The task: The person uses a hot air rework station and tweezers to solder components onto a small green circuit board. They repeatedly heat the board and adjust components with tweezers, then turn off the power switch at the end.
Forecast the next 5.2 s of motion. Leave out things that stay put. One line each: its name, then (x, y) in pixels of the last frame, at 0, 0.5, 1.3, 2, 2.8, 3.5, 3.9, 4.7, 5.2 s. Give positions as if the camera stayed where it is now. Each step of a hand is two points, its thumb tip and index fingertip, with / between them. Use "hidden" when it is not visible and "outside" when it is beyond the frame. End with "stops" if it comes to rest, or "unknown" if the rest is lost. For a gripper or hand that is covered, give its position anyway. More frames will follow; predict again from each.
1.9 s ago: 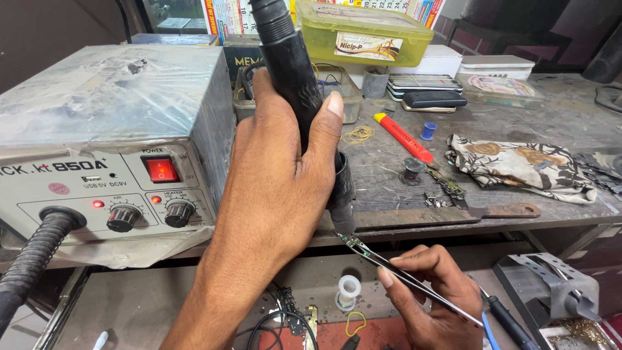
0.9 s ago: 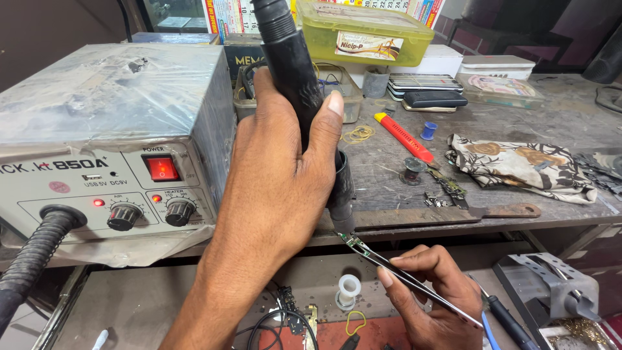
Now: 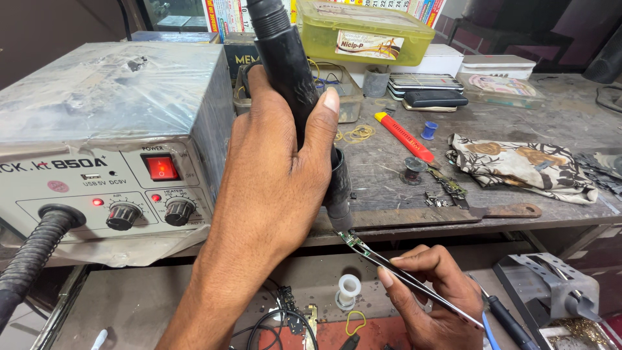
metal tweezers: (415, 284) (415, 283) (416, 283) (439, 281) (436, 268) (431, 264) (419, 276) (415, 277) (414, 277)
right hand: (385, 274)/(398, 268) (385, 273)/(396, 267) (385, 275)/(398, 270) (410, 268)/(424, 255) (420, 264)/(428, 250) (410, 263)/(417, 250) (398, 274)/(407, 260) (392, 275)/(403, 263) (392, 273)/(402, 263)

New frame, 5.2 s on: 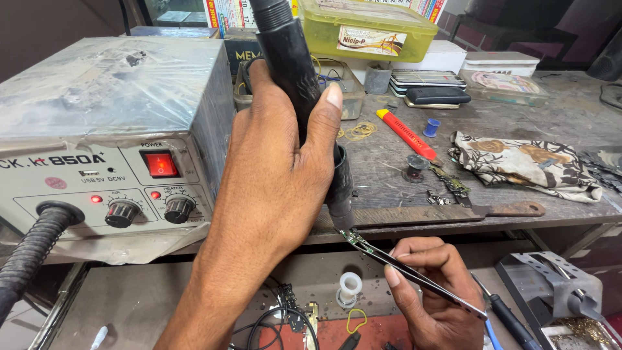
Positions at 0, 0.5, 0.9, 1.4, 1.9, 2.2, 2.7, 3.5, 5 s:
metal tweezers: (416, 276) (416, 278) (416, 278) (416, 278) (418, 277) (418, 278) (414, 281) (411, 288) (411, 288)

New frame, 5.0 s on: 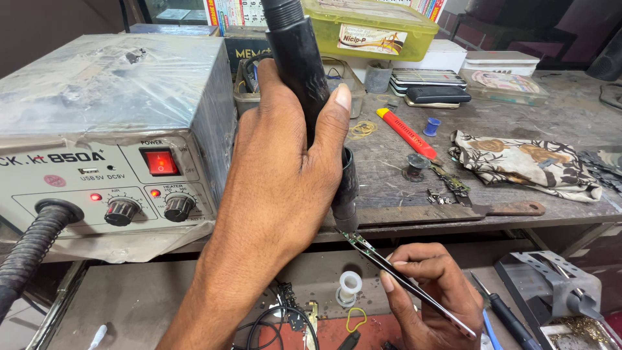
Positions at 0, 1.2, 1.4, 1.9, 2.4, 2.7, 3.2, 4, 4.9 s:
left hand: (341, 92)/(310, 90) (341, 89)/(309, 83) (340, 89)/(306, 85) (331, 85)/(301, 78) (331, 88)/(302, 85) (335, 86)/(304, 79) (338, 87)/(305, 82) (340, 88)/(305, 79) (340, 90)/(309, 85)

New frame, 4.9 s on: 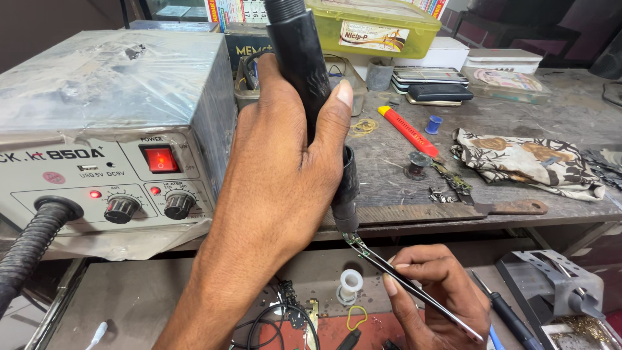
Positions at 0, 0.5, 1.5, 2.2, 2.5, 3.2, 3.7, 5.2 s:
metal tweezers: (417, 290) (419, 288) (417, 289) (415, 290) (411, 288) (412, 291) (414, 289) (442, 247)
left hand: (343, 87)/(311, 82) (338, 83)/(301, 75) (337, 82)/(299, 64) (339, 83)/(305, 72) (339, 83)/(305, 73) (341, 81)/(305, 70) (339, 81)/(304, 69) (340, 83)/(302, 66)
right hand: (392, 276)/(403, 273) (393, 274)/(404, 272) (392, 276)/(404, 272) (390, 276)/(404, 271) (387, 276)/(399, 268) (388, 276)/(400, 273) (391, 276)/(403, 272) (443, 245)/(436, 243)

